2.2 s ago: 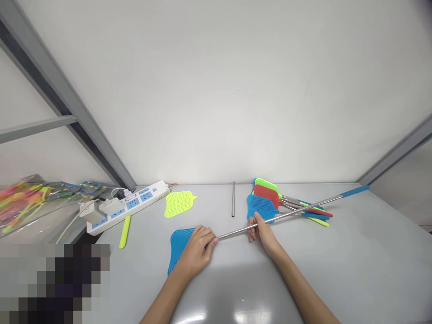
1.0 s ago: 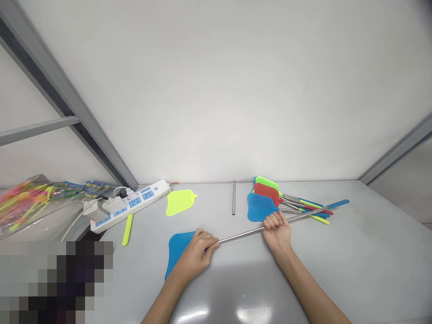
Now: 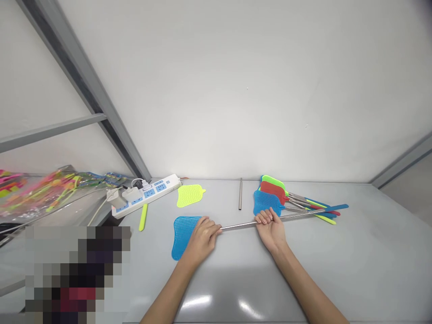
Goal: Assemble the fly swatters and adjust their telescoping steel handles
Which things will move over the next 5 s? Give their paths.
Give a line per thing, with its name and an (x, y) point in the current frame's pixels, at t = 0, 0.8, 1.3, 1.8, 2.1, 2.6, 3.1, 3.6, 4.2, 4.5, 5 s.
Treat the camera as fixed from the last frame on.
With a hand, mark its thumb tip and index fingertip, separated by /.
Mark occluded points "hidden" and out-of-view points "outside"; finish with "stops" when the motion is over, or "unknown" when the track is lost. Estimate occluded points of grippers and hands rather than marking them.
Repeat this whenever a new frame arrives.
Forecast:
blue telescoping fly swatter: (246, 224) (255, 217) (255, 218) (253, 221) (253, 221) (253, 222) (256, 220) (255, 222) (254, 222) (255, 221) (258, 220)
left hand: (220, 230)/(224, 233) (227, 219)/(233, 219) (226, 221)/(232, 222) (223, 224)/(231, 228) (225, 225)/(232, 228) (228, 226)/(236, 229) (232, 223)/(232, 226) (232, 228)/(229, 238) (234, 226)/(233, 238) (236, 225)/(234, 236) (234, 228)/(234, 232)
right hand: (270, 208)/(272, 220) (285, 206)/(288, 213) (283, 206)/(287, 215) (281, 207)/(284, 220) (280, 208)/(282, 220) (276, 208)/(279, 220) (281, 205)/(285, 216) (279, 205)/(282, 216) (272, 205)/(275, 218) (274, 203)/(276, 215) (297, 202)/(298, 207)

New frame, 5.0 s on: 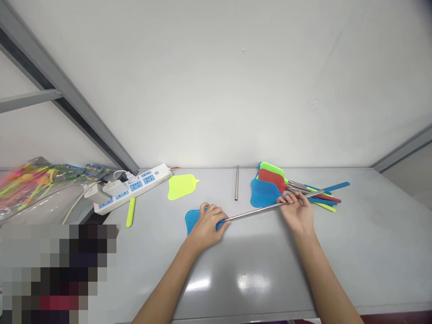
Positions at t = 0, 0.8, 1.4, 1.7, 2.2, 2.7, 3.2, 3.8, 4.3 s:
blue telescoping fly swatter: (255, 212) (253, 216) (251, 216) (249, 215) (250, 209) (251, 212) (249, 214) stops
left hand: (230, 221)/(229, 225) (226, 221)/(224, 230) (224, 220)/(221, 230) (224, 219)/(221, 231) (224, 215)/(224, 222) (225, 217)/(224, 226) (221, 216)/(219, 228) stops
right hand: (298, 191)/(299, 196) (291, 198)/(293, 211) (287, 199)/(289, 212) (285, 199)/(287, 212) (288, 190)/(288, 192) (299, 193)/(301, 205) (298, 197)/(298, 210) (292, 196)/(292, 211) (285, 197)/(286, 213)

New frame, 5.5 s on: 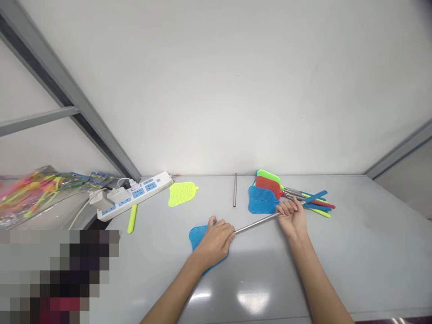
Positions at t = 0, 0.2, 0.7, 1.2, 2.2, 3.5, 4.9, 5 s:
blue telescoping fly swatter: (253, 225) (251, 224) (249, 223) (248, 223) (245, 225) (239, 226) (235, 220) (236, 219)
left hand: (232, 233)/(231, 242) (229, 231)/(229, 242) (227, 229)/(226, 240) (231, 229)/(231, 239) (225, 228)/(225, 239) (220, 227)/(219, 239) (225, 225)/(226, 225) (225, 224)/(227, 223)
right hand: (295, 197)/(297, 210) (294, 200)/(295, 214) (284, 202)/(286, 217) (276, 201)/(277, 215) (288, 204)/(290, 217) (279, 209)/(281, 222) (285, 201)/(281, 204) (286, 200)/(282, 204)

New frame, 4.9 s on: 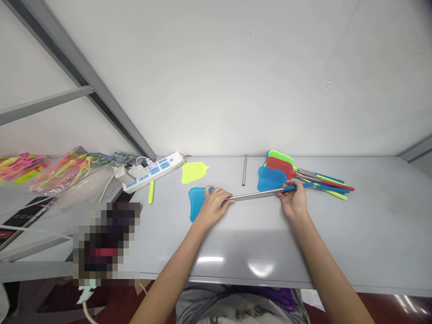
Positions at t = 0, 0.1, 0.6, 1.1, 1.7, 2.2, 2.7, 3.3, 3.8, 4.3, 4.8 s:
left hand: (233, 200)/(234, 201) (232, 199)/(235, 199) (234, 200)/(237, 199) (233, 200)/(235, 203) (231, 202)/(235, 206) (233, 201)/(235, 207) (231, 199)/(234, 204) (231, 201)/(231, 210) (228, 197)/(229, 204) (236, 196)/(238, 202) (235, 194)/(237, 201)
right hand: (295, 180)/(290, 183) (297, 180)/(292, 183) (294, 180)/(295, 183) (295, 182)/(298, 189) (296, 183)/(299, 195) (293, 184)/(295, 197) (289, 177)/(291, 187) (301, 183)/(303, 190) (297, 178)/(296, 184) (304, 171)/(303, 179) (305, 170)/(304, 177)

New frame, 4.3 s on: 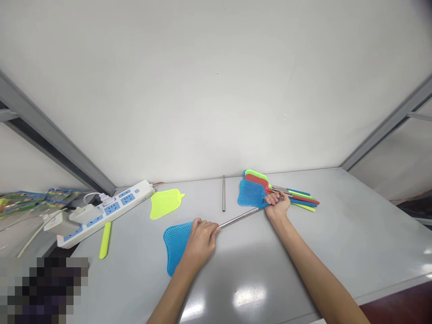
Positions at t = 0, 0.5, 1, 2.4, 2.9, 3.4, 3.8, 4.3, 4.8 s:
blue telescoping fly swatter: (225, 224) (224, 223) (225, 227) (219, 233) (223, 233) (233, 221) (234, 226) (238, 231) (238, 232)
left hand: (219, 229)/(221, 235) (217, 227)/(219, 235) (217, 230)/(219, 239) (215, 235)/(214, 248) (229, 243)/(234, 230) (212, 233)/(224, 228) (188, 218)/(197, 211) (205, 229)/(210, 227) (203, 231)/(210, 227)
right hand: (280, 190)/(280, 199) (280, 190)/(281, 198) (284, 196)/(287, 206) (271, 208)/(272, 222) (274, 207)/(275, 219) (286, 208)/(290, 219) (289, 207)/(291, 219) (290, 213)/(292, 224) (286, 213)/(288, 224)

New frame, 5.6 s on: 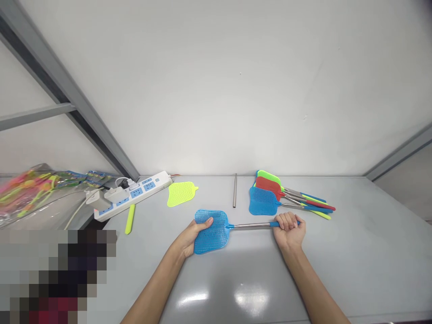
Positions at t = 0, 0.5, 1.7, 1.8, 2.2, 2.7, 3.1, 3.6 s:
blue telescoping fly swatter: (244, 226) (243, 226) (240, 223) (239, 221) (245, 216) (283, 202) (281, 200) (282, 204)
left hand: (214, 220)/(218, 218) (215, 219)/(217, 218) (214, 218)/(217, 216) (213, 216)/(217, 214) (214, 210)/(219, 210) (212, 209)/(220, 211) (215, 211)/(222, 213) (215, 211)/(223, 213)
right hand: (295, 215)/(296, 227) (293, 216)/(294, 227) (284, 211)/(284, 223) (285, 208)/(281, 217) (260, 211)/(257, 213) (292, 198)/(292, 203) (289, 196)/(291, 200) (289, 198)/(291, 204)

